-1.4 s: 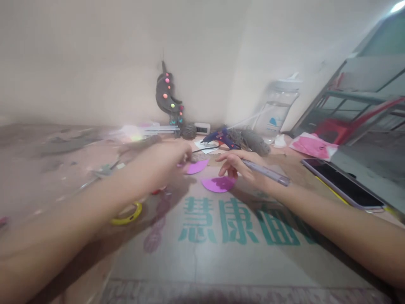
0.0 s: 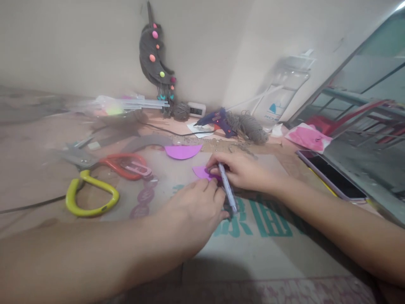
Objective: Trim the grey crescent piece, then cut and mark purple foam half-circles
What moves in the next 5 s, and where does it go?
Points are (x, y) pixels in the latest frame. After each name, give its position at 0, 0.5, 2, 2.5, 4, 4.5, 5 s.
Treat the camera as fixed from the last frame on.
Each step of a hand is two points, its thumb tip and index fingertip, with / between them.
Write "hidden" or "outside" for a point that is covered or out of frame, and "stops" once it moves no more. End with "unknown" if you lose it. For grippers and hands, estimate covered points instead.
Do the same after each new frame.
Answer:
lavender mechanical pencil: (227, 187) (226, 183) (233, 194) (228, 185) (245, 162) (239, 171) (230, 185)
left hand: (227, 215)/(219, 196) (227, 213)/(218, 195) (225, 211)/(219, 194) (223, 211)/(218, 194) (223, 211)/(217, 200) (223, 210)/(218, 198) (219, 209)/(220, 194)
right hand: (214, 171)/(210, 171) (214, 169)/(211, 169) (219, 173)/(213, 174) (218, 170)/(213, 170) (221, 153)/(219, 155) (217, 155)/(219, 158) (213, 170)/(213, 169)

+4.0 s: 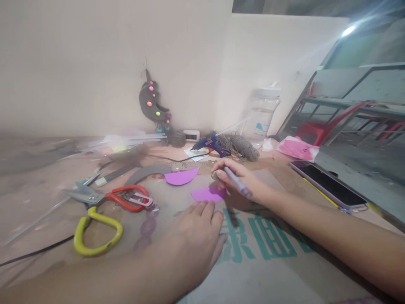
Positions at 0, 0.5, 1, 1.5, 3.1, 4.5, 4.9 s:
lavender mechanical pencil: (237, 182) (231, 191) (227, 206) (223, 205) (236, 181) (241, 185) (242, 185)
left hand: (223, 235)/(217, 223) (223, 234)/(218, 220) (220, 232)/(219, 216) (220, 231)/(218, 220) (215, 207)/(218, 195) unknown
right hand: (213, 176)/(213, 177) (210, 179)/(212, 180) (209, 192)/(210, 191) (208, 191)/(207, 190) (212, 178)/(214, 182) (211, 176)/(205, 181) (215, 172)/(214, 178)

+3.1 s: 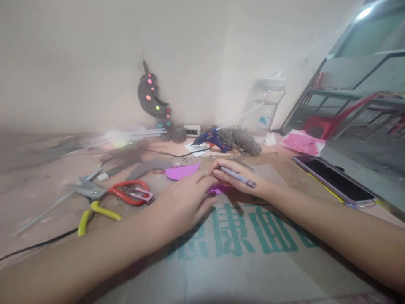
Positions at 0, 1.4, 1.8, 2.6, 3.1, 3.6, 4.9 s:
lavender mechanical pencil: (237, 177) (242, 180) (244, 180) (243, 181) (245, 174) (241, 169) (238, 166)
right hand: (213, 173)/(215, 177) (212, 171)/(206, 176) (216, 167)/(215, 173) (216, 171)/(213, 175) (210, 180)/(218, 179) (213, 179)/(222, 180) (214, 181)/(222, 182)

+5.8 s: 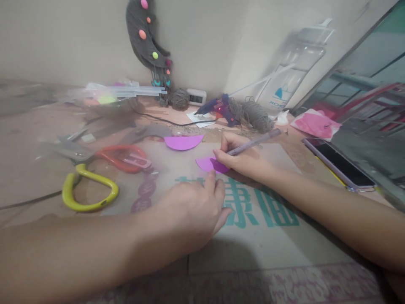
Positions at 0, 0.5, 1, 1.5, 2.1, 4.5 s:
lavender mechanical pencil: (252, 144) (248, 145) (247, 146) (251, 143) (250, 144) (273, 160)
right hand: (214, 152)/(226, 155) (211, 154)/(225, 156) (212, 152)/(225, 154) (217, 151)/(228, 152) (220, 151)/(228, 153) (226, 150)/(226, 146)

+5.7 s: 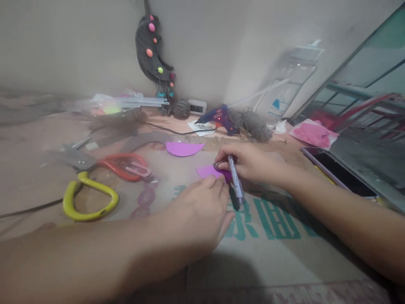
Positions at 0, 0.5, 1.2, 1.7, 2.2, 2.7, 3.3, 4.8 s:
lavender mechanical pencil: (235, 177) (234, 180) (239, 176) (241, 178) (236, 177) (242, 175) (239, 176) (252, 149)
small grey template piece: (216, 166) (214, 166) (218, 166) (218, 167) (216, 165) (218, 167) (217, 165) (223, 141)
right hand: (219, 166)/(219, 167) (219, 166)/(218, 166) (221, 167)/(221, 167) (220, 168)/(220, 167) (220, 164)/(220, 163) (219, 168)/(220, 167) (221, 165)/(221, 165) (214, 153)/(226, 155)

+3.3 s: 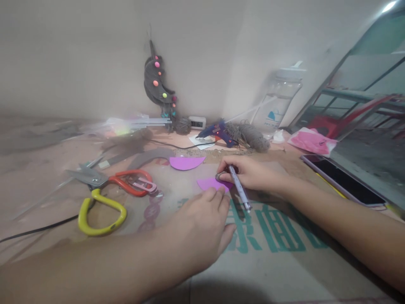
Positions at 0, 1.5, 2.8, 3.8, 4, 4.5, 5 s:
lavender mechanical pencil: (240, 187) (249, 161) (247, 160) (264, 140) (259, 141) (276, 152) (265, 161)
small grey template piece: (218, 177) (223, 154) stops
left hand: (236, 225)/(228, 198) (238, 226)/(229, 201) (235, 226)/(227, 204) (234, 223)/(229, 201) (234, 224)/(229, 200) (237, 214)/(232, 198) (236, 209)/(234, 200)
right hand: (221, 178)/(222, 177) (215, 166)/(226, 168) (216, 171)/(225, 172) (240, 131)/(239, 132) (257, 109)/(248, 121) (298, 92)/(301, 150) (278, 114)/(284, 152)

